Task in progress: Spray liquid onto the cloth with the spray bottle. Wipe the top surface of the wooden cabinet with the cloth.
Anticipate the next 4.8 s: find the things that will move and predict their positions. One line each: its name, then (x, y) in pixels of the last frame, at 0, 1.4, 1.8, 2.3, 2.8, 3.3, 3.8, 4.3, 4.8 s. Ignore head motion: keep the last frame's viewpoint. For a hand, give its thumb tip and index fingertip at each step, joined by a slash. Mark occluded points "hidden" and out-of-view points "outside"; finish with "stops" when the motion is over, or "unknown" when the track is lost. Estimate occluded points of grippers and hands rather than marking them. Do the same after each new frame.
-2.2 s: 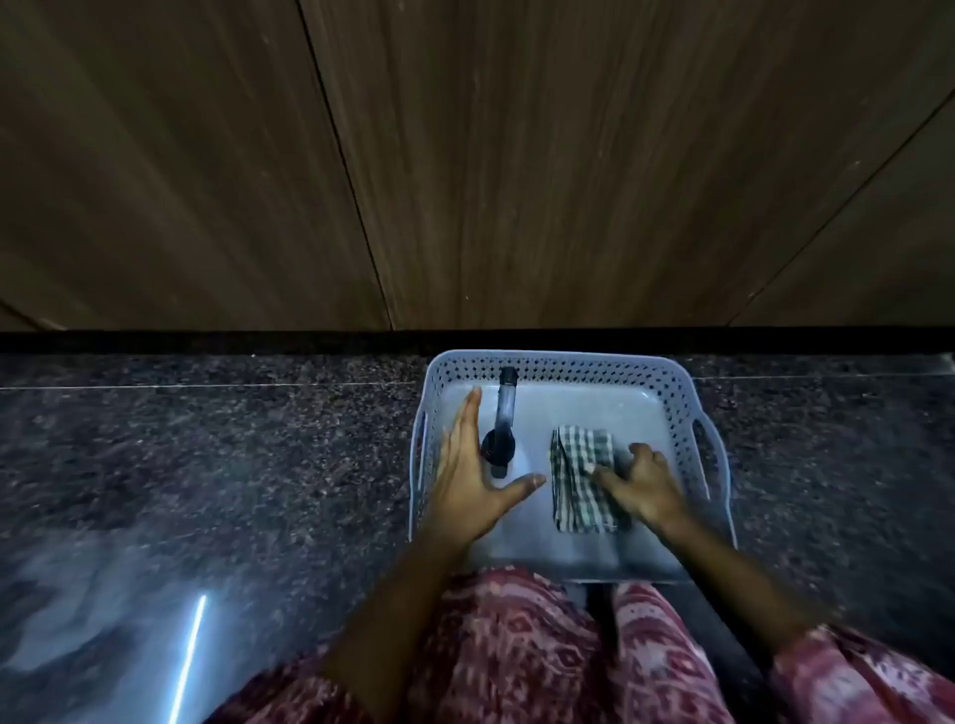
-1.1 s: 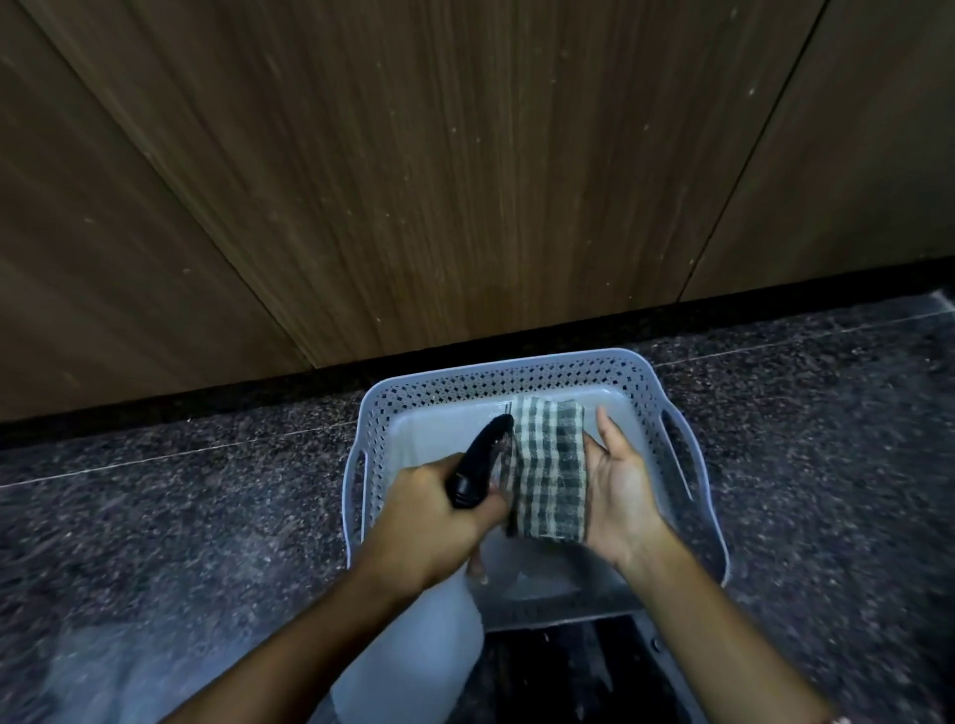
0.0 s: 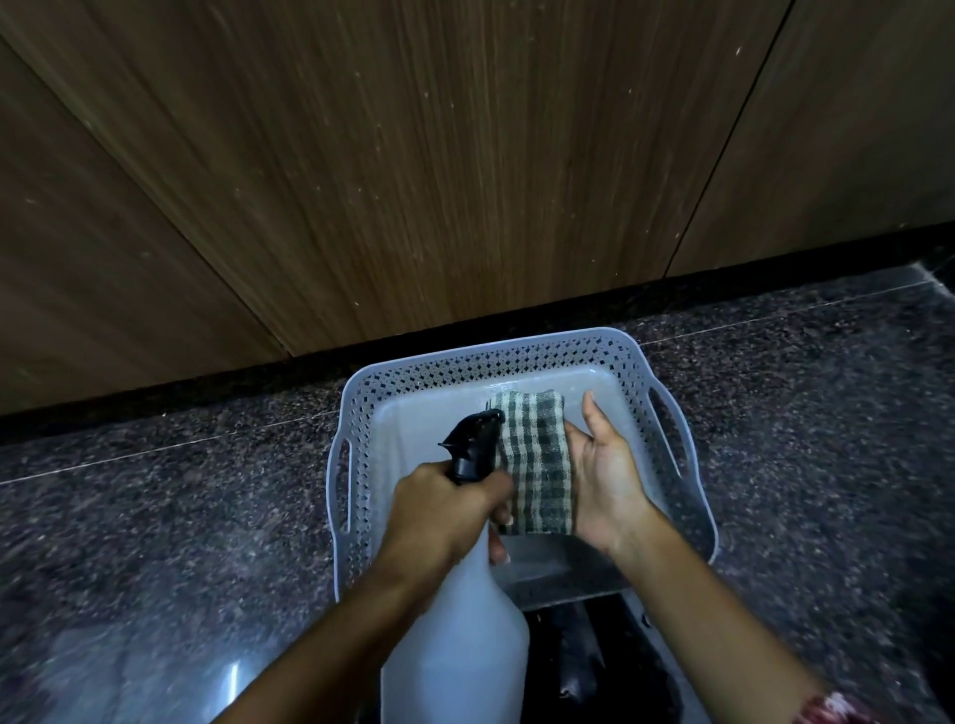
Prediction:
white spray bottle with black nozzle: (463, 605) (467, 614) (468, 620) (443, 466) (439, 475) (447, 471) stops
green and white checkered cloth: (534, 463) (535, 469) (535, 470) (573, 467) (579, 468) outside hidden hidden hidden
left hand: (505, 479)/(510, 513) (533, 478)/(524, 501) (536, 486)/(527, 510) (468, 412)/(464, 377) (476, 452)/(433, 403) outside unknown
right hand: (584, 389)/(512, 418) (582, 397)/(512, 424) (580, 396)/(515, 420) (634, 404)/(564, 418) (626, 425)/(573, 424) unknown

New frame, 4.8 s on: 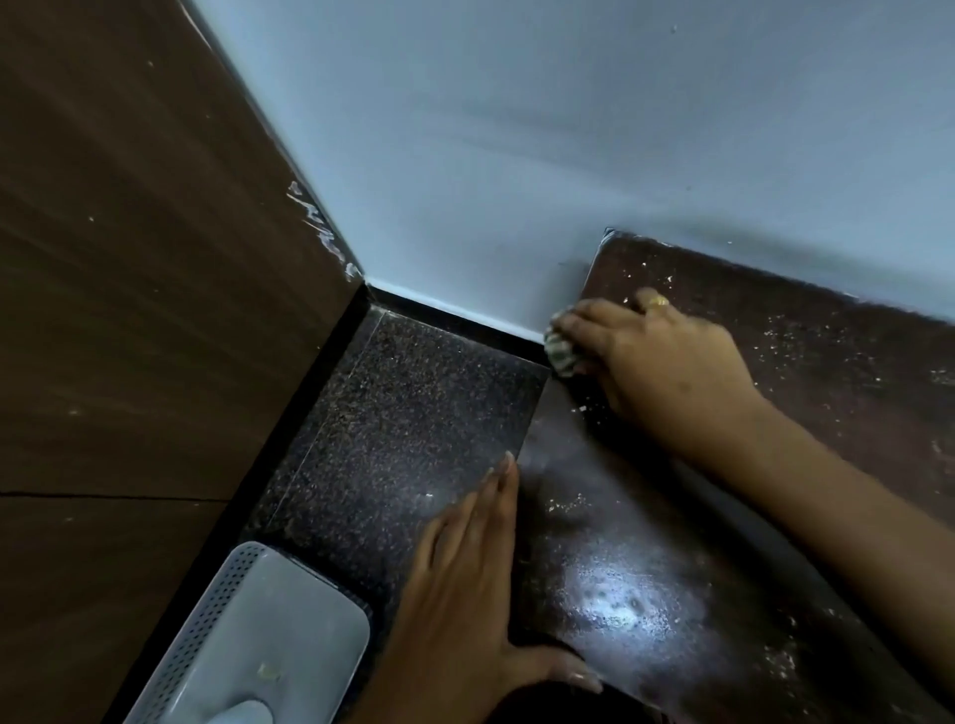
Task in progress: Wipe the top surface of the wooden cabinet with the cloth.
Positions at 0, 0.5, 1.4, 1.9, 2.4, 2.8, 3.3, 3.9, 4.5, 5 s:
green and white checkered cloth: (564, 346) (602, 248) (610, 509) (636, 252) (603, 534) (636, 535) (663, 259) (599, 540) (642, 534) (707, 279)
left hand: (615, 652)/(510, 452) (599, 457)/(550, 373) (595, 439)/(576, 370) (630, 443)/(578, 368) (578, 440)/(574, 383) (610, 455)/(592, 391) (608, 449)/(594, 392) (606, 454)/(600, 404) (621, 588)/(642, 434) (628, 658)/(650, 437)
right hand: (581, 347)/(544, 301) (627, 249)/(617, 208) (607, 562)/(575, 524) (669, 252)/(663, 201) (596, 593)/(572, 520) (619, 576)/(599, 510) (701, 255)/(694, 226) (618, 614)/(623, 528) (671, 575)/(669, 509) (754, 274)/(748, 252)

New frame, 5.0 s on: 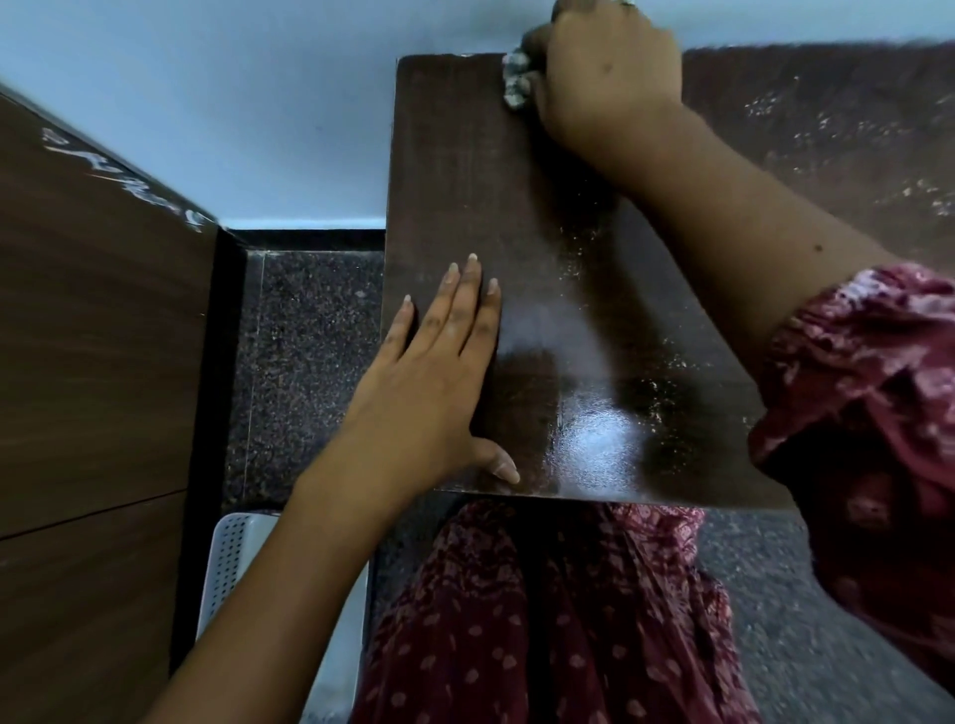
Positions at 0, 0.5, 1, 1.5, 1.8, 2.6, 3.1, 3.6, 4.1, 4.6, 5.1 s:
green and white checkered cloth: (518, 81) (543, 417) (574, 352) (568, 80) (578, 162) (628, 428) (618, 97) (647, 284) (699, 487) (657, 153) (698, 162)
left hand: (526, 467)/(492, 267) (517, 460)/(497, 270) (565, 457)/(527, 239) (577, 411)/(549, 214) (575, 410)/(547, 218) (614, 487)/(589, 280) (617, 478)/(586, 273) (613, 477)/(595, 276) (651, 504)/(620, 311) (656, 469)/(640, 281) (652, 477)/(650, 279)
right hand: (556, 55)/(550, 32) (571, 460)/(561, 392) (602, 379)/(578, 327) (593, 57)/(588, 35) (610, 143)/(601, 98) (664, 465)/(651, 397) (666, 60)/(666, 31) (665, 278)/(659, 227) (715, 526)/(700, 477) (679, 131)/(681, 101) (732, 143)/(721, 102)

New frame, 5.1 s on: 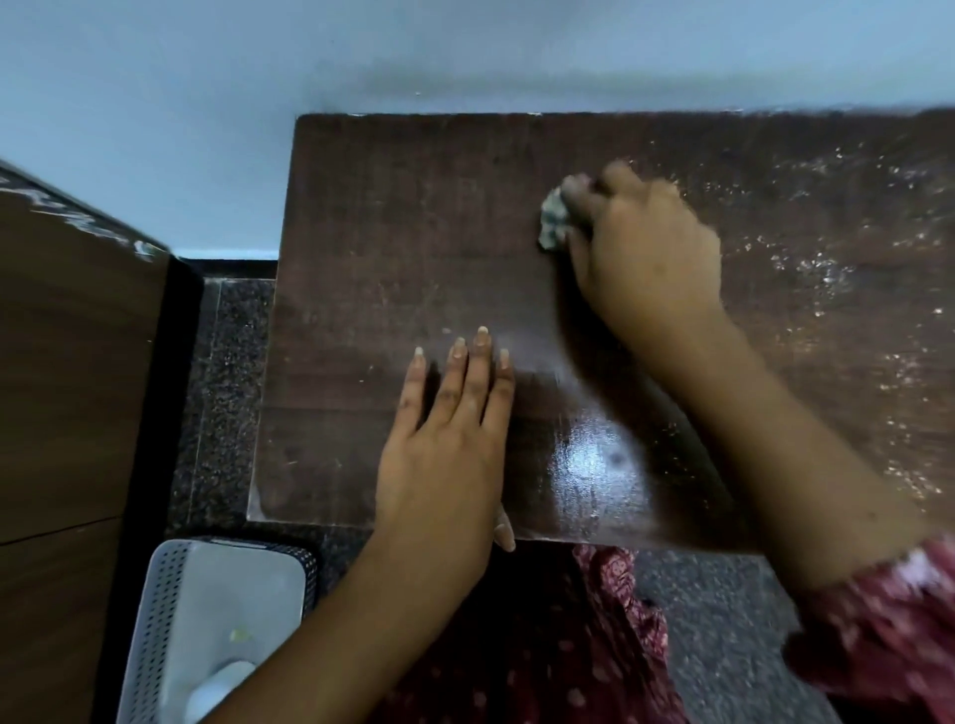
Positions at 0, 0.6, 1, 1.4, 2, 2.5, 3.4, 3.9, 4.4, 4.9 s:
green and white checkered cloth: (555, 219) (591, 520) (598, 322) (582, 135) (617, 454) (649, 460) (668, 245) (698, 538) (710, 294) (713, 173)
left hand: (519, 512)/(500, 327) (571, 528)/(534, 343) (568, 531)/(542, 331) (573, 528)/(545, 331) (614, 544)/(567, 348) (636, 493)/(612, 317) (665, 452)/(622, 279) (678, 542)/(658, 350) (703, 506)/(666, 317) (710, 509)/(675, 317)
right hand: (577, 204)/(573, 167) (609, 590)/(603, 516) (612, 317)/(603, 273) (621, 107)/(612, 95) (646, 514)/(649, 436) (683, 504)/(680, 437) (700, 237)/(694, 197) (751, 584)/(708, 510) (742, 283)/(729, 239) (764, 141)/(757, 123)

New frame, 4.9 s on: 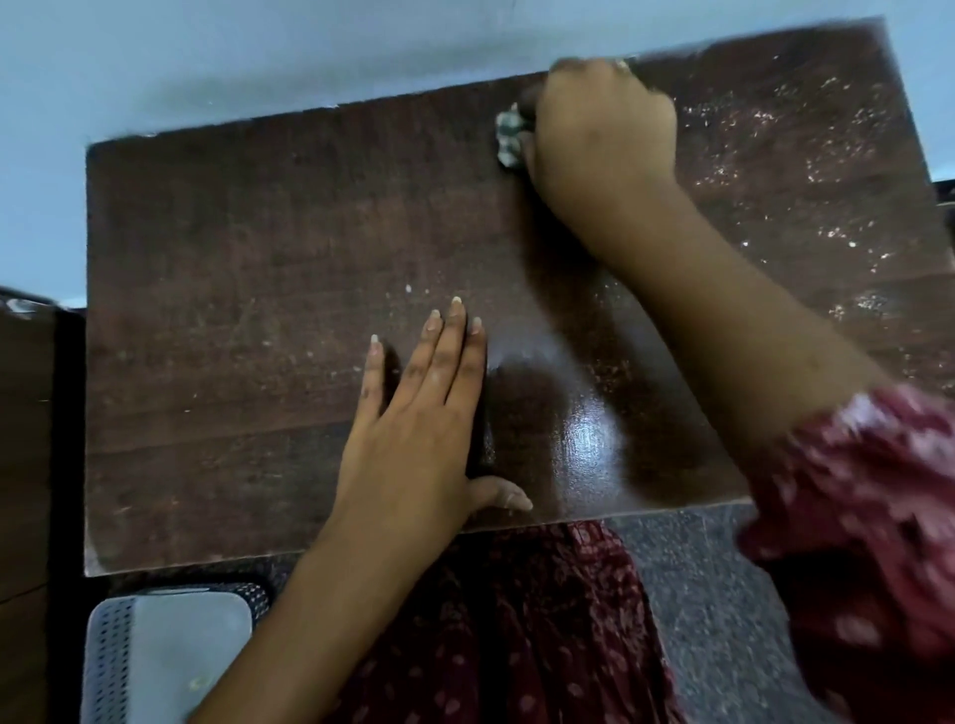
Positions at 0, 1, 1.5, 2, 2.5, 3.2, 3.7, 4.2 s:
green and white checkered cloth: (510, 137) (603, 357) (566, 80) (629, 404) (680, 389) (627, 100) (716, 439) (727, 318)
left hand: (545, 481)/(470, 292) (588, 504)/(537, 298) (589, 535)/(519, 323) (612, 548)/(560, 330) (657, 474)/(610, 270) (655, 474)/(618, 264) (694, 535)/(617, 327) (695, 557)/(608, 345)
right hand: (541, 96)/(541, 79) (632, 399)/(628, 340) (613, 40)/(605, 26) (653, 463)/(655, 390) (704, 448)/(701, 379) (670, 74)/(660, 54) (733, 479)/(725, 427) (739, 351)/(751, 313)

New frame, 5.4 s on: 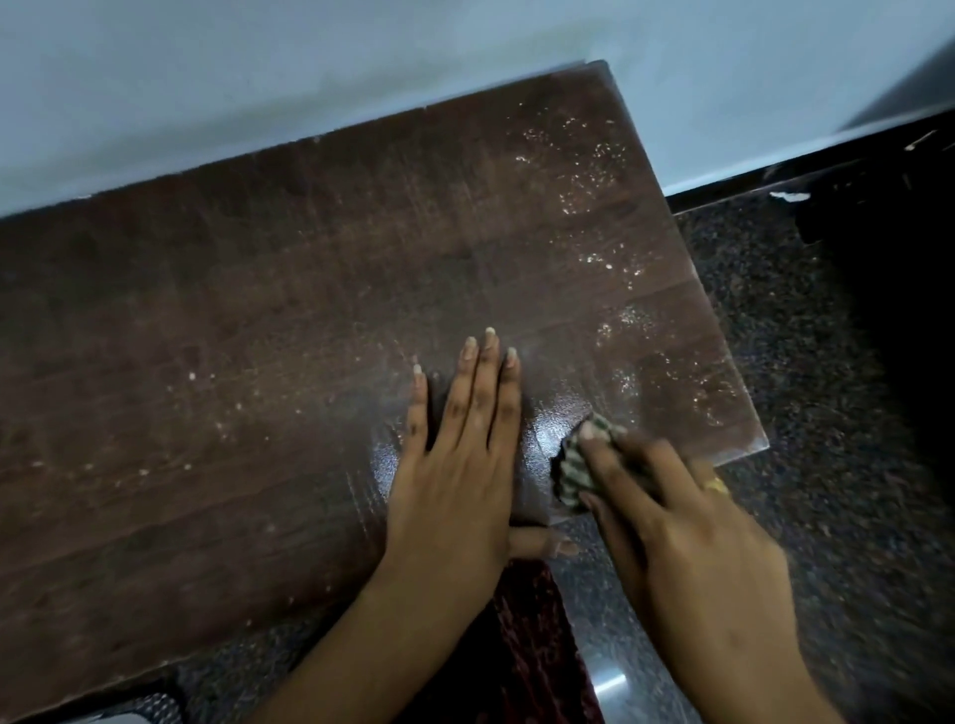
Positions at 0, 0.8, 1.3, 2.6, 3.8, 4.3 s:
green and white checkered cloth: (580, 463) (486, 150) (572, 291) (607, 159) (645, 210) (612, 215)
left hand: (572, 558)/(494, 366) (588, 546)/(492, 368) (598, 540)/(496, 364) (645, 555)/(553, 366) (649, 225)/(655, 160) (613, 224)/(617, 163)
right hand: (589, 500)/(587, 450) (517, 114)/(518, 100) (577, 303)/(583, 258) (618, 158)/(630, 120) (629, 243)/(665, 171) (589, 251)/(628, 188)

